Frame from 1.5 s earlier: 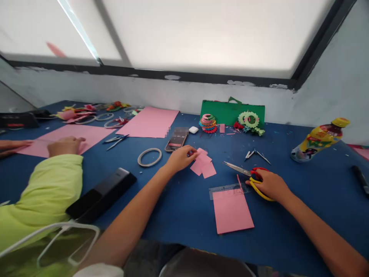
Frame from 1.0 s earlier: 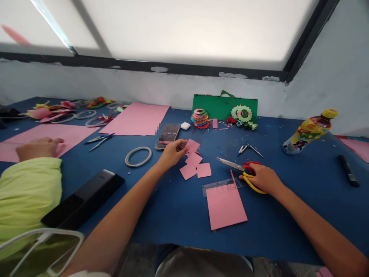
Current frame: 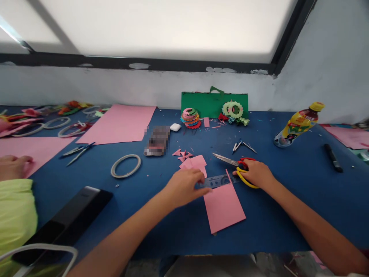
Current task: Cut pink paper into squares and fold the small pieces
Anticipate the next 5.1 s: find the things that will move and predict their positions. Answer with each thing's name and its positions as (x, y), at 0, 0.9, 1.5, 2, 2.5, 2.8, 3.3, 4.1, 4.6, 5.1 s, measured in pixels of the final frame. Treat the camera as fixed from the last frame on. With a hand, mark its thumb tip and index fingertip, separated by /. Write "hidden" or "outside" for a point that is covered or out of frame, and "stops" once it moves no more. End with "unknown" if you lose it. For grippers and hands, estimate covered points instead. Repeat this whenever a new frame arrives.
scissors with red and yellow handles: (238, 164) (247, 155) (248, 166) (242, 160) stops
folded pink paper sheet: (224, 206) (222, 213) (212, 220) (204, 256) (228, 221) (246, 230) (258, 187) (231, 208) (226, 195) (226, 194)
clear plastic ruler: (218, 182) (227, 165) (227, 165) (227, 165) (232, 163) (236, 155) (261, 118) (241, 193) (235, 183) (233, 183)
left hand: (210, 190)/(202, 185) (213, 198)/(211, 197) (207, 204)/(212, 195) (211, 235)/(217, 232) (220, 202)/(221, 204) (240, 207)/(244, 209) (246, 175)/(246, 176) (231, 238)/(230, 202) (219, 212)/(230, 190) (224, 206)/(230, 189)
right hand: (235, 171)/(243, 164) (244, 160)/(253, 159) (249, 175)/(250, 163) (255, 167)/(252, 162) (261, 171)/(253, 164) (259, 170)/(255, 164) (276, 138)/(270, 140) (260, 187)/(251, 183) (243, 186)/(236, 181) (245, 189)/(239, 183)

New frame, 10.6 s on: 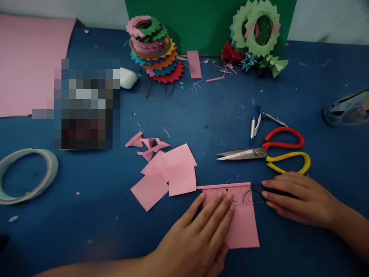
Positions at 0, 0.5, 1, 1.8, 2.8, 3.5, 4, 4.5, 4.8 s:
clear plastic ruler: (244, 195) (243, 197) (245, 199) stops
long thin pink paper strip: hidden hidden hidden hidden hidden hidden hidden (220, 188) (235, 186)
left hand: (229, 243)/(236, 209) (231, 246)/(239, 208) (231, 249)/(235, 210) (231, 251)/(235, 208) (230, 250)/(237, 209) stops
right hand: (273, 201)/(263, 197) (259, 198)/(249, 194) (187, 190)/(183, 183) (209, 189)/(206, 192) (226, 175)/(215, 165) (204, 190)/(205, 191) (209, 186)/(207, 190) (223, 189)/(221, 195) (248, 189)/(243, 196)

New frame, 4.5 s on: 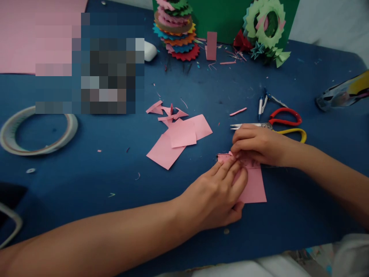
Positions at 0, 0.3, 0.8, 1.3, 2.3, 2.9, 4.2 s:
clear plastic ruler: (257, 163) (256, 162) (260, 161) (255, 162) (259, 160) (267, 181) (253, 172)
long thin pink paper strip: (232, 155) (244, 155) (252, 157) (257, 157) (299, 151) (263, 144) (265, 146)
left hand: (243, 200)/(246, 169) (242, 200)/(247, 169) (241, 200)/(248, 169) (242, 200)/(249, 167) (242, 201)/(248, 168) (243, 193)/(247, 185) (225, 162)/(222, 160)
right hand: (237, 150)/(234, 158) (258, 151)/(252, 159) (283, 154)/(275, 148) (254, 152)/(245, 157) (313, 153)/(301, 156) (287, 154)/(281, 137) (258, 153)/(259, 153)

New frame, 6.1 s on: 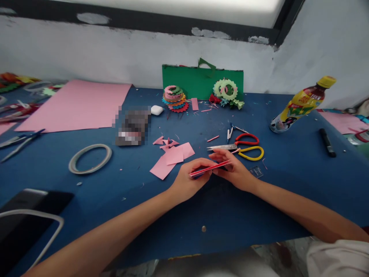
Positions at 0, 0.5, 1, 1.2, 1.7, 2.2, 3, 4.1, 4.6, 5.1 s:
scissors with red and yellow handles: (236, 147) (236, 147) (236, 147) (237, 147) (244, 137) (253, 147) (255, 156) (257, 160) (255, 159) (252, 164)
folded pink paper sheet: (210, 168) (206, 165) (204, 167) (205, 171) (207, 176) (202, 169) (197, 170) (196, 172) (200, 174) (199, 176)
left hand: (210, 171)/(215, 169) (207, 163)/(210, 157) (205, 163)/(206, 158) (206, 166)/(207, 162) (207, 173)/(212, 173) (202, 171)/(207, 171) (201, 172)/(211, 165) (199, 172)/(209, 168) (201, 173)/(212, 169) (202, 177)/(212, 172)
right hand: (214, 172)/(213, 152) (218, 166)/(217, 165) (226, 169)/(225, 159) (247, 148)/(245, 138) (251, 143)/(252, 133) (251, 157)/(257, 144) (253, 165)/(263, 150) (257, 161)/(271, 155) (255, 163)/(264, 153) (252, 166)/(264, 158)

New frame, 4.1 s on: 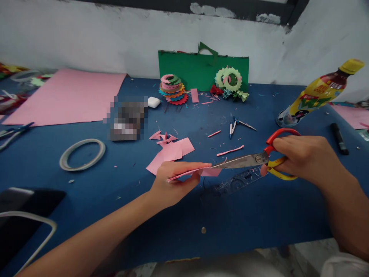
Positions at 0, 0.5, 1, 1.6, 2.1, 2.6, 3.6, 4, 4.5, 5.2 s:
scissors with red and yellow handles: (263, 158) (261, 157) (257, 162) (257, 160) (255, 163) (254, 167) (252, 168) (253, 167) (249, 169) (249, 170)
folded pink paper sheet: (195, 172) (199, 173) (198, 176) (201, 175) (206, 180) (206, 182) (207, 182) (207, 183) (207, 182) (209, 185)
left hand: (198, 171)/(209, 167) (201, 173)/(213, 168) (201, 177)/(213, 171) (202, 175)/(212, 172) (205, 179)/(213, 180) (205, 184)/(220, 176) (205, 184)/(214, 187) (207, 184)/(217, 185) stops
right hand: (264, 159)/(279, 153) (261, 162)/(272, 151) (258, 165)/(271, 156) (258, 162)/(271, 154) (253, 169)/(265, 156) (254, 177)/(264, 159) (249, 174)/(263, 165) (251, 177)/(264, 161) (246, 182)/(260, 165) (247, 177)/(257, 166)

